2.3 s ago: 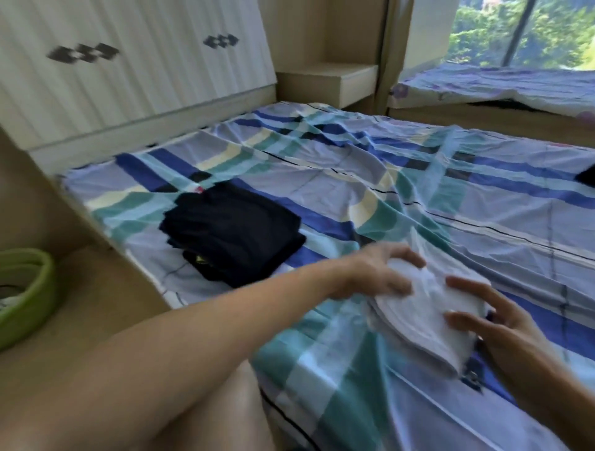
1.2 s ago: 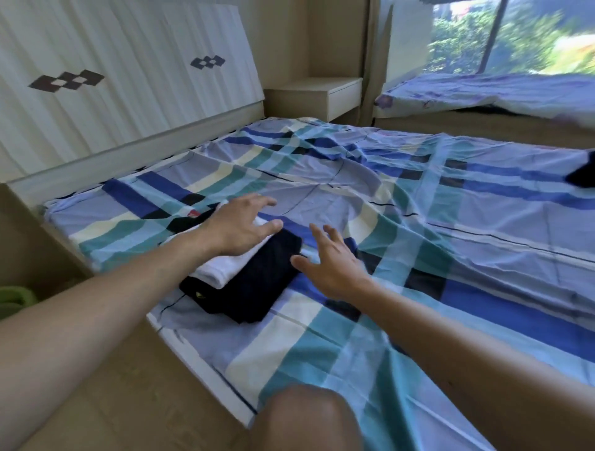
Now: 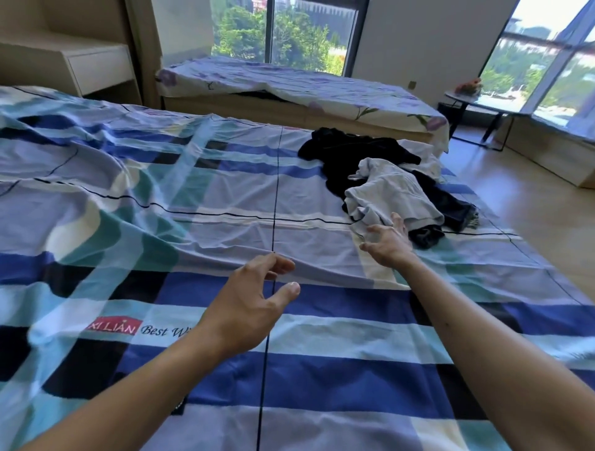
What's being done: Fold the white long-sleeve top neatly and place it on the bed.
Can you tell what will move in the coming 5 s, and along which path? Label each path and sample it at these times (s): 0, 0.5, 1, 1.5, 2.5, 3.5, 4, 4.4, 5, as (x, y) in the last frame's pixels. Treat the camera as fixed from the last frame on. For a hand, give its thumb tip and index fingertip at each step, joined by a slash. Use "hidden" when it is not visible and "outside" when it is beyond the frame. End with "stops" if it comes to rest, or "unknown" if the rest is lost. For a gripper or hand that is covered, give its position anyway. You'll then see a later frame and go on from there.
white long-sleeve top: (390, 195) (360, 202) (287, 291) (270, 301) (263, 264) (257, 251) (233, 308) (306, 237) (255, 327)
left hand: (297, 281)/(298, 267) (290, 277)/(285, 261) (272, 269)/(267, 244) (224, 278)/(241, 271) (238, 241)/(240, 244) (252, 198)/(258, 158) (242, 205)/(233, 211) (236, 40)/(238, 59) (103, 263)/(92, 270)
right hand: (360, 243)/(368, 228) (341, 235)/(339, 225) (290, 293)/(287, 257) (305, 371)/(287, 315) (326, 203)/(332, 210) (270, 205)/(281, 156) (227, 283)/(230, 253) (362, 310)/(329, 276) (337, 321)/(337, 303)

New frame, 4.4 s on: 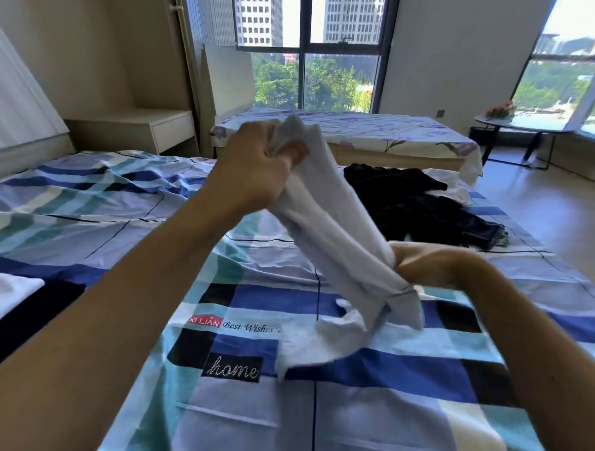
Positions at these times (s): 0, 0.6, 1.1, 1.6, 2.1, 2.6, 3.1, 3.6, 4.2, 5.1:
white long-sleeve top: (344, 246) (306, 324) (304, 334) (320, 337) (319, 338) (321, 339) (325, 337) (325, 337) (314, 312) (318, 319)
left hand: (303, 140)/(303, 148) (200, 274)/(191, 280) (219, 292)/(205, 269) (331, 331)/(334, 321) (326, 338)/(324, 330) (326, 341)/(324, 331) (328, 343)/(328, 325) (327, 323)/(324, 309) (288, 289)/(284, 294) (296, 343)/(307, 345)
right hand: (386, 297)/(362, 277) (372, 322)/(372, 309) (404, 353)/(396, 329) (394, 322)/(399, 299) (417, 306)/(431, 304) (407, 355)/(404, 328) (421, 300)/(423, 300) (430, 385)/(426, 371) (428, 300)/(428, 287) (443, 312)/(443, 314)

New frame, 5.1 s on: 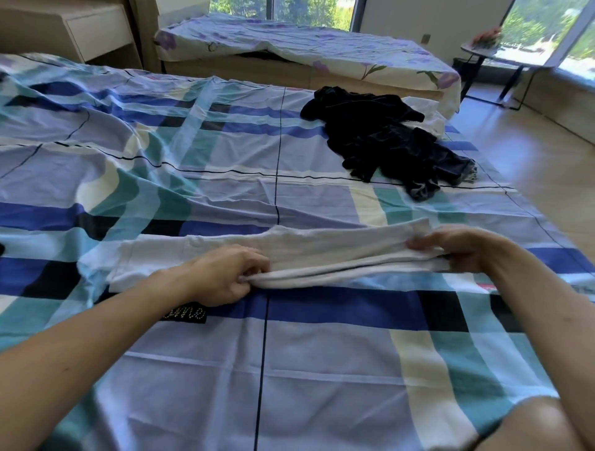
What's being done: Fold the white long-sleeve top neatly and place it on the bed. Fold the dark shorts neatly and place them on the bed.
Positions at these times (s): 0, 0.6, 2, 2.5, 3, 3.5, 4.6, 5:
white long-sleeve top: (274, 256) (265, 258) (296, 262) (297, 265) (226, 243) outside hidden hidden
left hand: (247, 282)/(260, 284) (311, 295)/(318, 281) (268, 241)/(284, 231) (265, 248)/(256, 240) (168, 250)/(188, 217) outside (166, 165)/(164, 157) (308, 197)/(299, 189)
right hand: (405, 247)/(405, 248) (343, 207)/(340, 201) (317, 235)/(312, 224) (312, 259)/(325, 249) (236, 238)/(256, 194) outside (214, 179)/(237, 144) (376, 209)/(386, 194)

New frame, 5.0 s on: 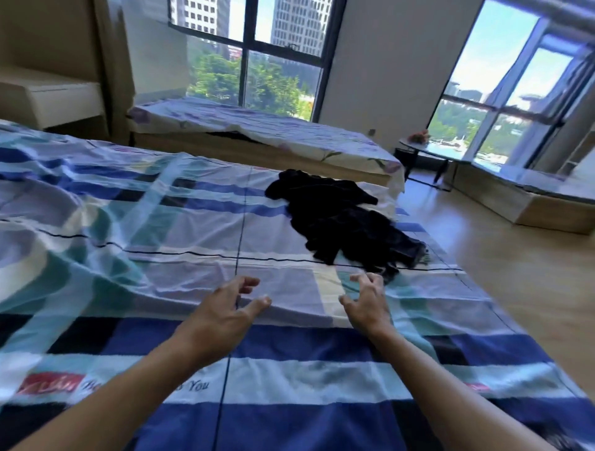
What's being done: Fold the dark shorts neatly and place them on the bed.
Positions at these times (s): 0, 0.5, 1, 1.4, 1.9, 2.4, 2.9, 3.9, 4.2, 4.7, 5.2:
dark denim shorts: (390, 247) (390, 247) (264, 341) (223, 325) (234, 301) (205, 445) (216, 433) (220, 318) (212, 327) (214, 340) (189, 327)
left hand: (270, 295)/(261, 284) (277, 308)/(267, 297) (264, 363)/(257, 309) (192, 297)/(202, 299) (134, 261)/(145, 230) (93, 448)/(87, 445) (190, 366)/(194, 341) (154, 267)/(176, 253) (120, 296)/(170, 289) (224, 291)/(229, 233) (196, 255)/(198, 253)
right hand: (341, 297)/(350, 281) (353, 283)/(372, 273) (238, 299)/(223, 312) (225, 368)/(230, 299) (292, 287)/(278, 282) outside/(254, 425) (262, 370)/(263, 344) (287, 275)/(274, 244) (293, 278)/(271, 278) (233, 269)/(261, 254) (237, 312)/(228, 288)

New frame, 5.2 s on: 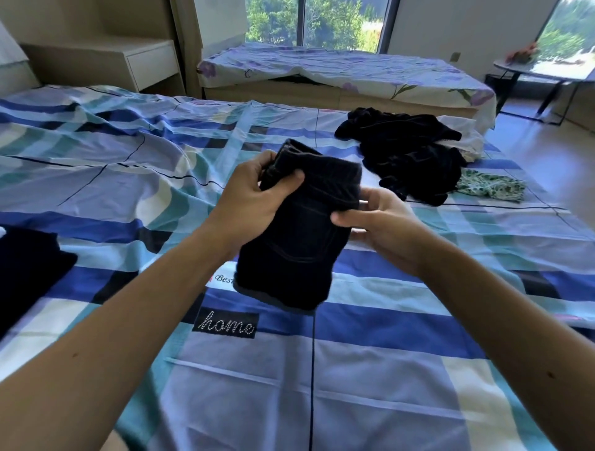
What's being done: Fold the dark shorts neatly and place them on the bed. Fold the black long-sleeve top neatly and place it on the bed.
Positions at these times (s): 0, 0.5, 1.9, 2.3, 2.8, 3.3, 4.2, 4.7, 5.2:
dark denim shorts: (299, 228) (338, 242) (271, 240) outside outside outside hidden hidden hidden
black long-sleeve top: (420, 172) (420, 172) (420, 172) (420, 172) (420, 172) (420, 172) (420, 172) (420, 172) (366, 203)
left hand: (300, 171)/(299, 172) (303, 234)/(303, 186) (262, 243)/(261, 245) outside outside outside (358, 230)/(359, 222) (338, 212)/(338, 208) (351, 256)/(351, 223)
right hand: (332, 223)/(323, 204) (364, 200)/(377, 187) (302, 234)/(317, 193) (36, 226)/(34, 222) outside outside (401, 221)/(410, 208) (397, 200)/(410, 201) (339, 248)/(321, 253)

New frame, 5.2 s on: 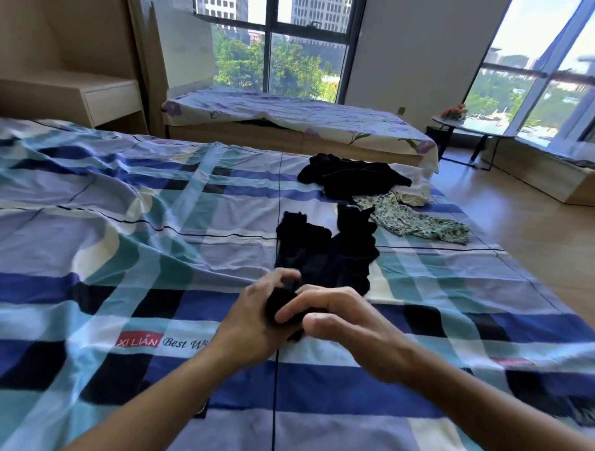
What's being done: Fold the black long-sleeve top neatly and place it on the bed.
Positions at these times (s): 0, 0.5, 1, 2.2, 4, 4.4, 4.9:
black long-sleeve top: (325, 260) (275, 291) (281, 298) (325, 166) (302, 211) (274, 325) (268, 373)
left hand: (311, 320)/(311, 282) (232, 243)/(242, 251) (214, 237)/(215, 239) outside outside (215, 208)/(208, 212) (334, 265)/(330, 251)
right hand: (296, 318)/(279, 320) (315, 321)/(322, 313) (367, 254)/(371, 262) outside/(484, 46) (502, 50)/(492, 63) (364, 227)/(362, 226) (394, 290)/(405, 294)

